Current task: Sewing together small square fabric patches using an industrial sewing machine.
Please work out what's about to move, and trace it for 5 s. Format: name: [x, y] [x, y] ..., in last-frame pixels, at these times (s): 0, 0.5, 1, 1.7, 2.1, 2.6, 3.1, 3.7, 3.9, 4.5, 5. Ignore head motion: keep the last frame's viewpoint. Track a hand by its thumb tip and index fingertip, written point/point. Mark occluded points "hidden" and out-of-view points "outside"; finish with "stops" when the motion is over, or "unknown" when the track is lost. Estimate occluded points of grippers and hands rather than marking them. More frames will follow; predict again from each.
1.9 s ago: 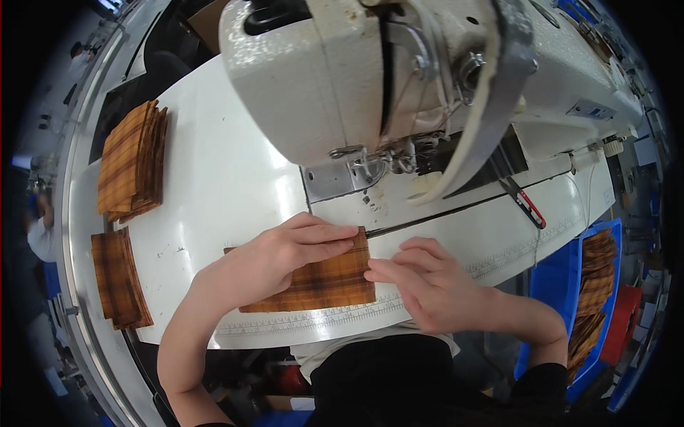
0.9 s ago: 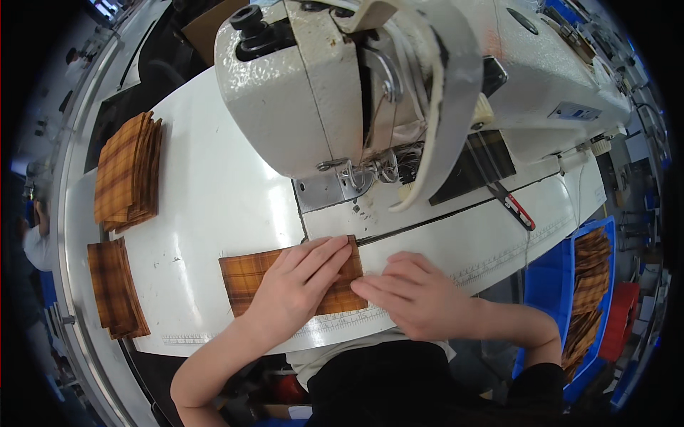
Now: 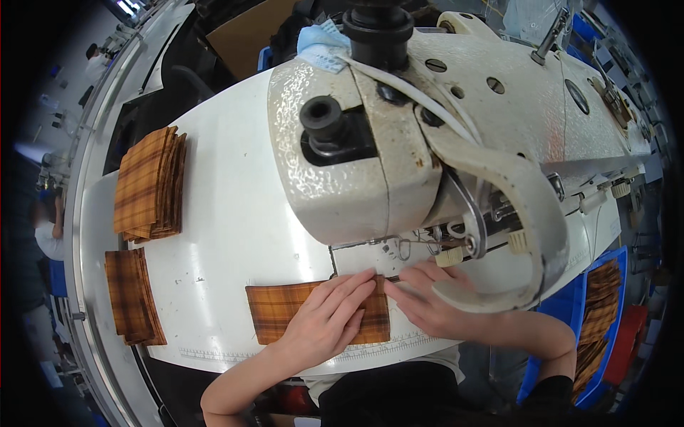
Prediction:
orange plaid fabric patch: [312, 310] [314, 310] [303, 282] [272, 288] [267, 288] [264, 287] [273, 283] [286, 278] [279, 284] [266, 263] [256, 246]
left hand: [356, 312]/[369, 283] [351, 316]/[369, 286] [349, 290]/[366, 259] [347, 288]/[355, 268] [345, 282]/[347, 268] [342, 277]/[352, 251] [311, 286]/[314, 272] [339, 291]/[364, 272] [344, 295]/[373, 274] [320, 255]/[344, 240] [325, 243]/[331, 221]
right hand: [406, 307]/[394, 284] [398, 301]/[388, 277] [409, 283]/[404, 268] [405, 289]/[415, 282] [402, 285]/[419, 280] [396, 278]/[405, 269] [394, 290]/[403, 282] [404, 298]/[401, 281] [412, 291]/[412, 282] [406, 266]/[408, 257] [403, 259]/[405, 247]

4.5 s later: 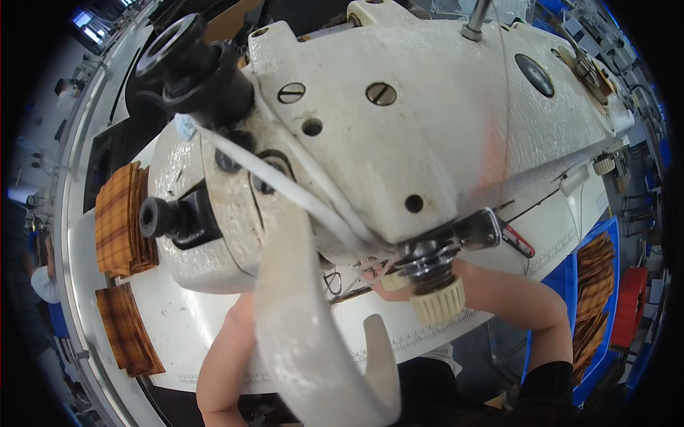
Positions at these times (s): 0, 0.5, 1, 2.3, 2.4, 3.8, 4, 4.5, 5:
orange plaid fabric patch: [237, 285] [226, 270] [173, 286] hidden hidden hidden hidden hidden hidden
stack of folded orange plaid patches: [128, 331] [128, 331] [128, 331] [246, 351] [252, 351] hidden hidden hidden hidden
left hand: [290, 270]/[310, 253] [293, 257]/[296, 234] [145, 284]/[142, 286] [243, 363]/[209, 331] [247, 364]/[214, 331] [281, 307]/[282, 299] [152, 275]/[151, 268] [131, 252]/[120, 234] [117, 270]/[111, 253]
right hand: [377, 272]/[377, 262] [374, 264]/[374, 252] [389, 249]/[372, 248] [321, 402]/[313, 377] [313, 402]/[306, 376] [483, 313]/[487, 299] [382, 356]/[367, 350] [373, 355]/[359, 341] [374, 354]/[360, 345]

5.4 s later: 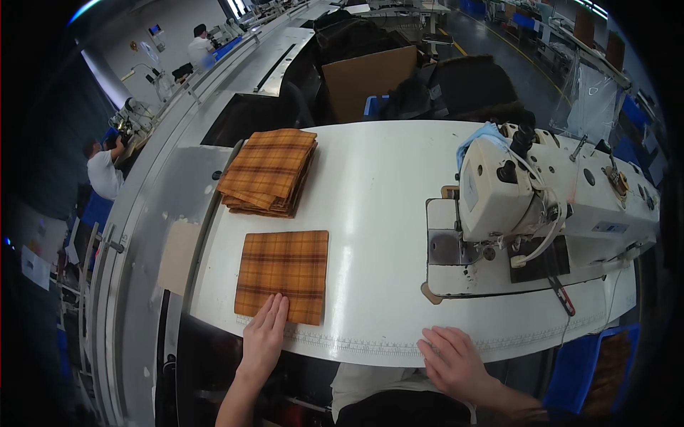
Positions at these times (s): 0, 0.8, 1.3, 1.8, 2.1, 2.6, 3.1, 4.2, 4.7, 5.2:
thin bunch of orange plaid squares: [282, 274] [286, 271] [284, 269] [205, 245] [208, 244] [282, 271] stops
orange plaid fabric patch: hidden hidden hidden [282, 273] [283, 273] [389, 326] [385, 314] [389, 327] stops
left hand: [282, 319]/[279, 300] [290, 313]/[295, 299] [291, 306]/[294, 299] [167, 262]/[178, 250] [215, 273]/[218, 264] [356, 373]/[378, 350] [331, 318]/[327, 318] [398, 317]/[397, 311] stops
right hand: [428, 362]/[422, 344] [366, 320]/[344, 300] [358, 319]/[337, 297] [319, 336]/[304, 314] [329, 346]/[311, 318] [438, 374]/[429, 356] [422, 344]/[429, 320] [414, 374]/[422, 346] [419, 375]/[426, 350] [423, 375]/[425, 352]

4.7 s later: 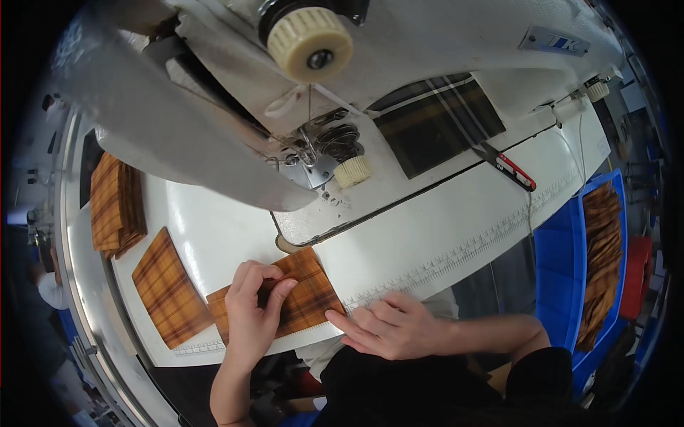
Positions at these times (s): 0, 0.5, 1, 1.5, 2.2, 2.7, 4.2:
orange plaid fabric patch: [280, 299] [278, 299] [273, 297] [228, 252] [220, 253] [215, 254] [254, 240]
left hand: [289, 281]/[277, 279] [289, 280]/[276, 279] [296, 278]/[288, 271] [307, 246]/[310, 218] [296, 226]/[300, 212] [298, 233]/[296, 217] [262, 240]/[243, 236]
right hand: [348, 335]/[334, 309] [351, 335]/[336, 312] [348, 335]/[338, 309] [347, 275]/[340, 237] [347, 252]/[362, 233] [351, 240]/[362, 228] [357, 290]/[331, 264]

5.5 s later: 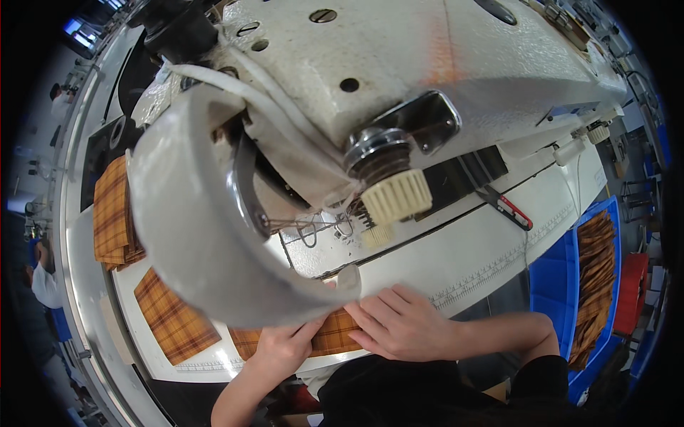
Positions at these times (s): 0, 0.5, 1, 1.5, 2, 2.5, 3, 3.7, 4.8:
orange plaid fabric patch: [315, 334] [286, 290] [284, 282] [233, 290] [233, 289] [234, 286] [240, 268] [248, 245] [123, 312]
left hand: [304, 322]/[328, 298] [315, 295]/[318, 255] [249, 291]/[242, 257] [308, 263]/[311, 249] [303, 255]/[307, 245] [305, 282]/[329, 263] [289, 261]/[305, 249] [240, 206]/[236, 190] [195, 328]/[190, 322]
right hand: [354, 335]/[348, 295] [345, 312]/[338, 260] [346, 290]/[334, 236] [344, 282]/[378, 264] [346, 269]/[376, 251] [376, 270]/[370, 258] [367, 253]/[369, 241] [366, 250]/[379, 247] [264, 340]/[229, 325]

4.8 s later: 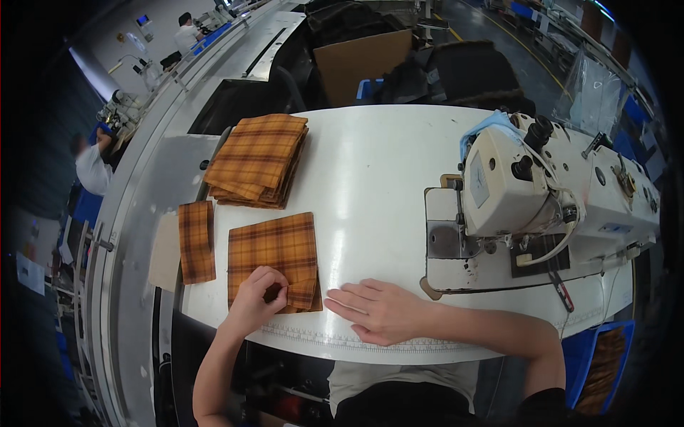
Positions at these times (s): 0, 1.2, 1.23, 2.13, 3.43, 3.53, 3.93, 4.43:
orange plaid fabric patch: [274, 259] [398, 321] [398, 319] [397, 325] [395, 321] [392, 317] [373, 267] hidden
left hand: [280, 293]/[281, 286] [341, 352]/[352, 339] [338, 341]/[343, 331] [410, 316]/[408, 310] [419, 317]/[419, 310] [419, 328]/[430, 317] [420, 290]/[436, 271] [419, 277]/[425, 263]
right hand: [353, 329]/[333, 303] [439, 357]/[438, 331] [438, 350]/[444, 319] [418, 374]/[430, 341] [420, 378]/[429, 351] [421, 379]/[431, 349] [440, 330]/[450, 295] [442, 310]/[455, 280]

